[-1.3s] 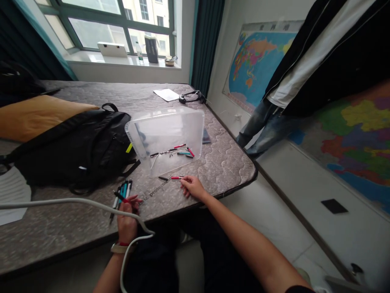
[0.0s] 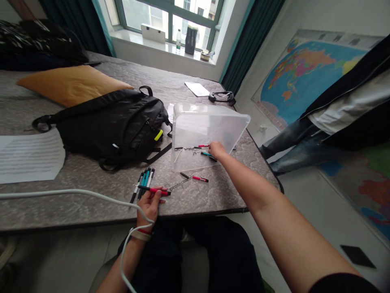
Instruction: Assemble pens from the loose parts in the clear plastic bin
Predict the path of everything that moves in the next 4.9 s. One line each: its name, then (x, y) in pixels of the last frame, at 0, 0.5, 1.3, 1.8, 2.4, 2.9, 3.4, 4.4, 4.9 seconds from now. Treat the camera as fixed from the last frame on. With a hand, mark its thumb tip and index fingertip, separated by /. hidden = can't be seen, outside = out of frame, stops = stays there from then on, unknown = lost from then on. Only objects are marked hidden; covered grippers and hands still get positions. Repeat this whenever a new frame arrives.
red pen with black grip: (155, 190) (158, 189) (173, 194) (172, 196) (175, 199) (183, 197) (185, 199) (173, 211) (176, 195)
left hand: (161, 191)/(162, 188) (163, 193)/(166, 194) (174, 200)/(177, 194) (174, 199)/(176, 193) (176, 202)/(179, 196) (183, 201)/(184, 198) (187, 206)/(183, 202) (174, 211)/(171, 205) (181, 199)/(175, 193)
right hand: (210, 151)/(210, 150) (199, 155)/(199, 155) (187, 183)/(184, 183) (183, 183)/(185, 187) (188, 189)/(190, 193) (193, 185)/(194, 195) (192, 187)/(194, 195) (210, 185)/(207, 190) (211, 185)/(208, 189)

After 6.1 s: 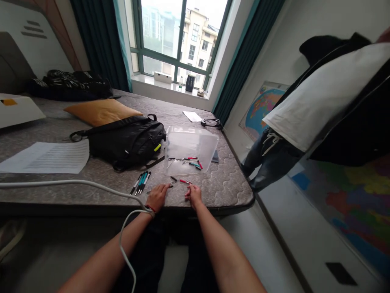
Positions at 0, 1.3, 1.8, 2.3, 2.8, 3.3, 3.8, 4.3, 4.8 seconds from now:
left hand: (163, 193)/(170, 185) (164, 192)/(164, 190) stops
right hand: (190, 183)/(188, 187) (188, 176)/(188, 180) (200, 160)/(197, 160) (192, 157)/(192, 158) (193, 159)/(190, 158) (173, 185)/(173, 183) (175, 185)/(173, 184) (184, 178)/(183, 177) (190, 168)/(188, 167)

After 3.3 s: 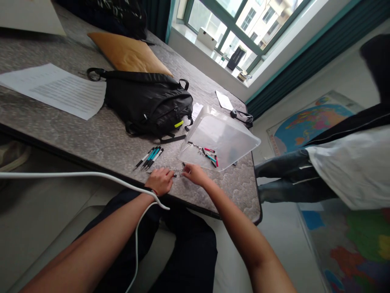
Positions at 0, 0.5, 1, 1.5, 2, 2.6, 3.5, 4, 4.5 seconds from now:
right hand: (184, 173)/(184, 172) (185, 174)/(184, 172) (197, 170)/(196, 169) (206, 161)/(204, 159) (216, 158)/(215, 155) (213, 155)/(212, 154) (178, 182)/(179, 181) (176, 180)/(178, 180) (175, 183)/(177, 182)

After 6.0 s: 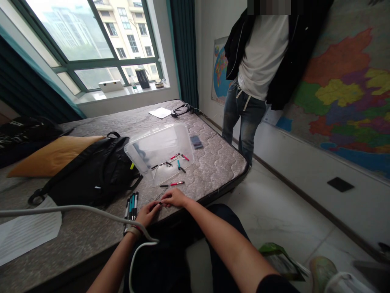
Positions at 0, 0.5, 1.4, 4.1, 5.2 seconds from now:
red pen with black grip: (157, 204) (157, 204) (156, 202) (158, 203) (159, 213)
left hand: (162, 206)/(164, 205) (162, 204)/(162, 205) (161, 203)/(162, 205) (162, 202)/(162, 206) (171, 210)/(162, 211)
right hand: (160, 203)/(160, 202) (160, 205)/(161, 203) (160, 198)/(163, 202) (162, 200)/(162, 199) (200, 180)/(201, 179)

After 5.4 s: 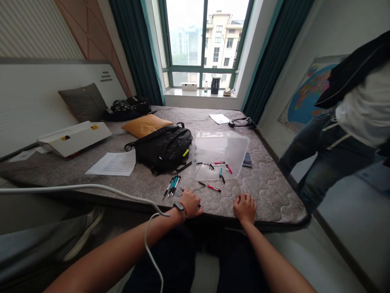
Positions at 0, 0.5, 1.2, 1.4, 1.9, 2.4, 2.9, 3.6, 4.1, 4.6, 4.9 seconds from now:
red pen with black grip: (199, 205) (206, 204) (164, 186) (163, 185) (164, 183) (165, 182) stops
left hand: (204, 207)/(196, 204) (207, 206)/(204, 204) (176, 177)/(171, 180) (170, 173)/(166, 173) (177, 196)/(176, 182) (177, 192)/(181, 181) (206, 195)/(208, 196) (202, 169)/(201, 169) (202, 168)/(202, 170) (201, 171)/(201, 168) (205, 169)/(204, 168)

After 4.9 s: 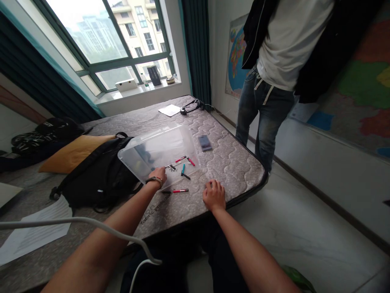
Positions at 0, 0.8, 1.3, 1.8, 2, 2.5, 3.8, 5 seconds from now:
left hand: (165, 175)/(165, 173) (171, 172)/(170, 171) (169, 172)/(168, 170) (169, 170)/(170, 168) (167, 171)/(169, 167) (161, 164)/(163, 160) (179, 162)/(178, 163) (182, 162)/(180, 163)

